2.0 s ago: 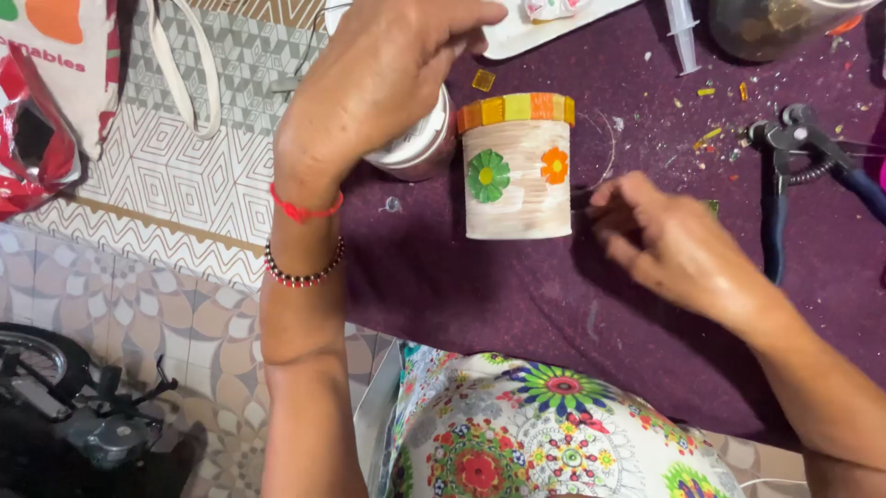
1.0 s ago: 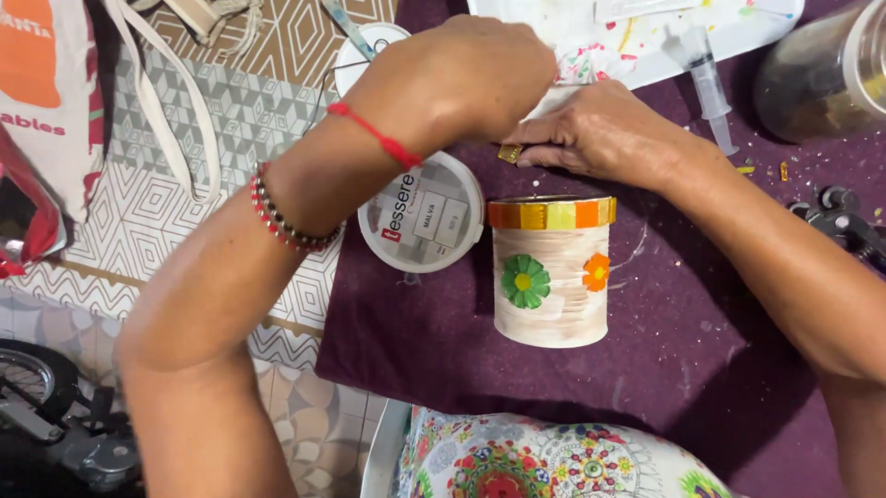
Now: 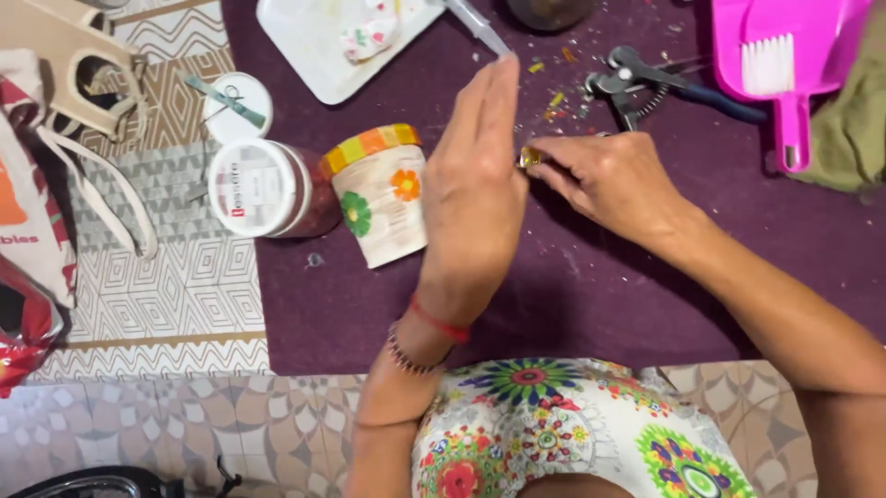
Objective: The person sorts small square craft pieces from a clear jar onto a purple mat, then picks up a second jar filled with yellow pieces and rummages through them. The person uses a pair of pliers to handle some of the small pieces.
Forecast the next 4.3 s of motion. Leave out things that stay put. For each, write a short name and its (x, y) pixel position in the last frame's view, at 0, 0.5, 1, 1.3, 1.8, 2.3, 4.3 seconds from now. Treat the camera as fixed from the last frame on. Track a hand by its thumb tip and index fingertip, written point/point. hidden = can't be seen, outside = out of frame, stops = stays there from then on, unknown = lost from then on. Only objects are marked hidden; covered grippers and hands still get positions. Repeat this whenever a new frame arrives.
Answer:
clear jar of yellow and amber tiles: (551, 11) hidden hidden hidden (574, 38) (568, 39) (550, 40)
yellow square glass tile: (530, 158) (547, 168) (550, 166) hidden hidden hidden hidden
left hand: (484, 160)/(510, 58) (515, 18)/(515, 46) (562, 32)/(553, 45) (585, 27)/(573, 24) (575, 70)/(584, 60) (569, 73)/(581, 62) (557, 75)/(560, 46)
right hand: (536, 166)/(531, 148) (558, 175)/(552, 138) (600, 161)/(596, 149) (590, 187)/(600, 166) (597, 176)/(594, 161) (634, 12)/(635, 19) (598, 18)/(625, 49)

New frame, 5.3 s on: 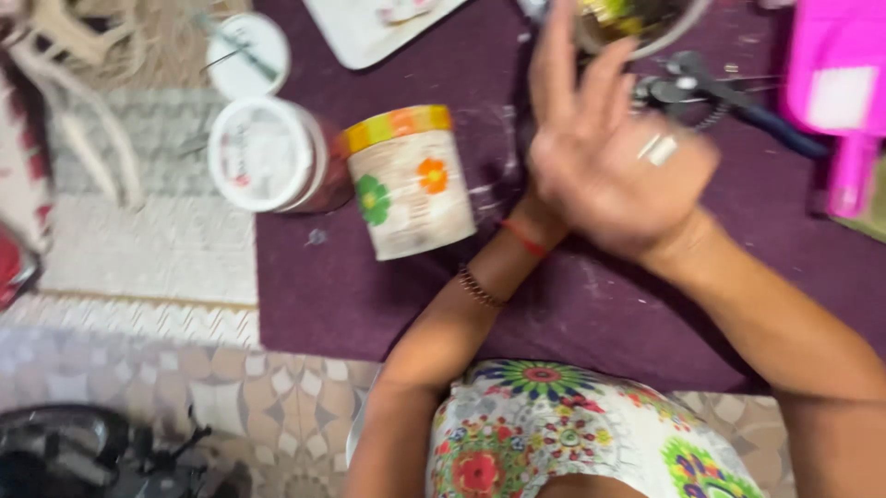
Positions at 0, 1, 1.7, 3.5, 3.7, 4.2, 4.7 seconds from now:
clear jar of yellow and amber tiles: (630, 19) (632, 16) (643, 14) (652, 11) (644, 8) (636, 0) outside
left hand: (630, 70)/(635, 39) (629, 61)/(634, 45) (597, 63)/(635, 43) (674, 58)/outside (664, 60)/outside (665, 62)/outside (658, 55)/outside
right hand: (529, 144)/(557, 40) (688, 34)/outside outside unknown

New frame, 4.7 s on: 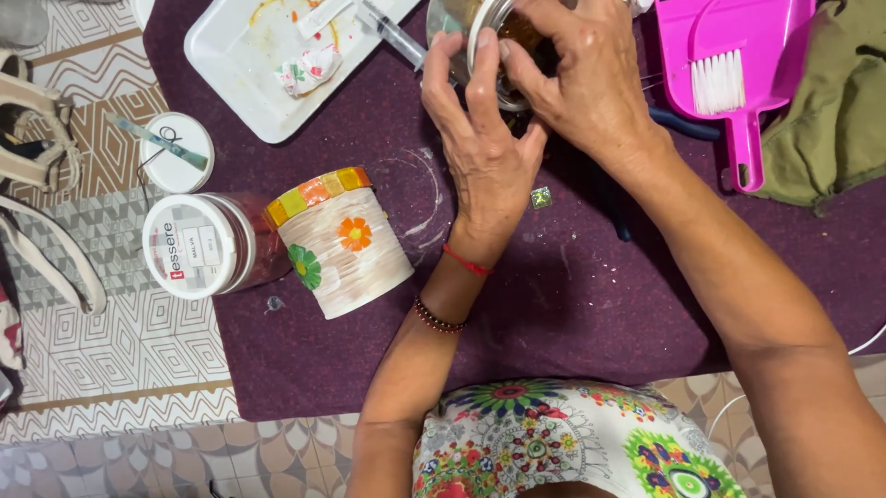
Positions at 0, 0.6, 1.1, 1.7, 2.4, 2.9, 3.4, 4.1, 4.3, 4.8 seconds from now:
clear jar of yellow and amber tiles: (485, 48) (486, 52) (497, 53) (499, 51) (491, 56) (500, 81) (494, 92) (507, 85) (509, 80) (496, 74)
left hand: (526, 88)/(484, 38) (527, 95)/(479, 39) (540, 79)/(464, 35) (542, 77)/(462, 33) (534, 85)/(461, 32) (538, 80)/(456, 58) (528, 86)/(458, 89) (538, 89)/(458, 72) (542, 91)/(463, 61) (532, 93)/(470, 52)
right hand: (505, 40)/(513, 17) (499, 44)/(498, 40) (525, 30)/(533, 33) (576, 23)/(562, 28) (534, 36)/(522, 24) (525, 226)/(538, 240) (530, 224)/(551, 228) (565, 154)/(576, 161) (586, 87)/(575, 84) (532, 45)/(542, 47)

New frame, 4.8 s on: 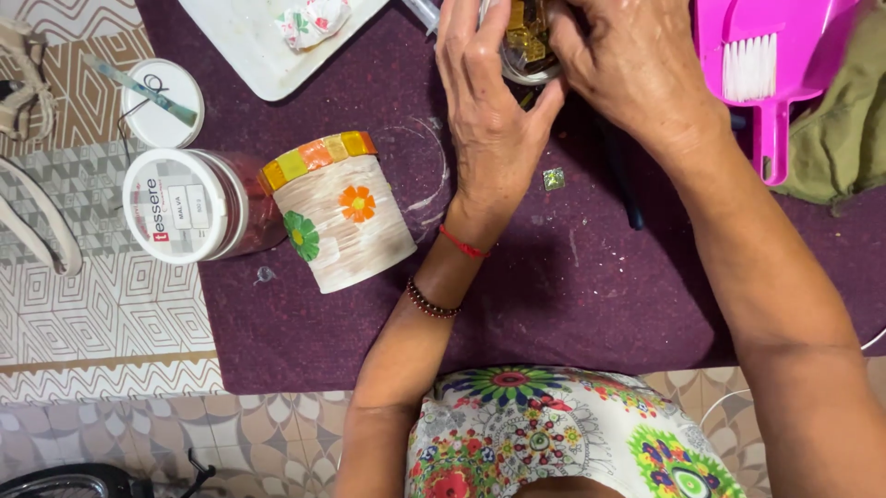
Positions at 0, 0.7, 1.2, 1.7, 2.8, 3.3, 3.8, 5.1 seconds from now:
clear jar of yellow and amber tiles: (523, 37) (532, 51) (523, 57) (535, 47) (537, 42) (540, 43) (530, 39) (518, 46)
left hand: (557, 63)/(499, 8) (567, 57)/(480, 22) (562, 59)/(475, 29) (567, 59)/(485, 24) (565, 68)/(507, 11) (568, 70)/(517, 11) (552, 62)/(500, 5) (560, 56)/(465, 14)
right hand: (563, 9)/(573, 12) (556, 121)/(573, 135) (547, 177)/(549, 161) (606, 102)/(599, 105) (586, 36)/(604, 32) (588, 40)/outside (564, 64)/(542, 36) (596, 61)/(605, 74)

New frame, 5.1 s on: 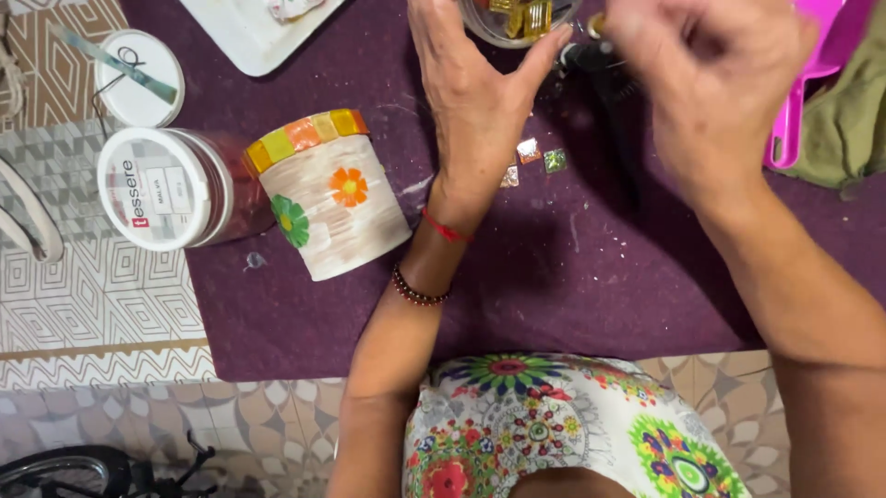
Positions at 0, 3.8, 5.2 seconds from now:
clear jar of yellow and amber tiles: (518, 19) (478, 0) (513, 19)
amber square glass tile: (598, 25) (527, 180) (527, 180)
left hand: (562, 31)/outside (514, 16)/outside (530, 39)/outside
right hand: (601, 37)/(610, 50) (509, 5)/outside (542, 17)/outside

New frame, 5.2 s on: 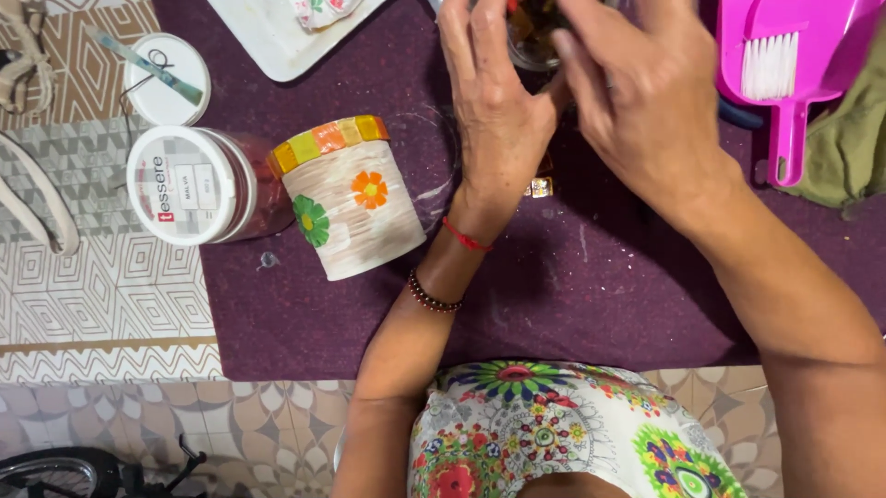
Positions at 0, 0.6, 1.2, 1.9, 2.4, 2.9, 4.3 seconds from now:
clear jar of yellow and amber tiles: (537, 33) (541, 48) (539, 55) (544, 43) (540, 18) (530, 21) (531, 23)
left hand: (552, 53)/outside (579, 48)/(497, 17) (580, 47)/(500, 31) (581, 46)/(492, 1) (565, 43)/outside (569, 44)/outside (548, 57)/outside
right hand: (569, 31)/outside (557, 230)/(573, 197) (571, 205)/(585, 179) (573, 203)/(591, 204) outside (583, 24)/outside (533, 61)/outside

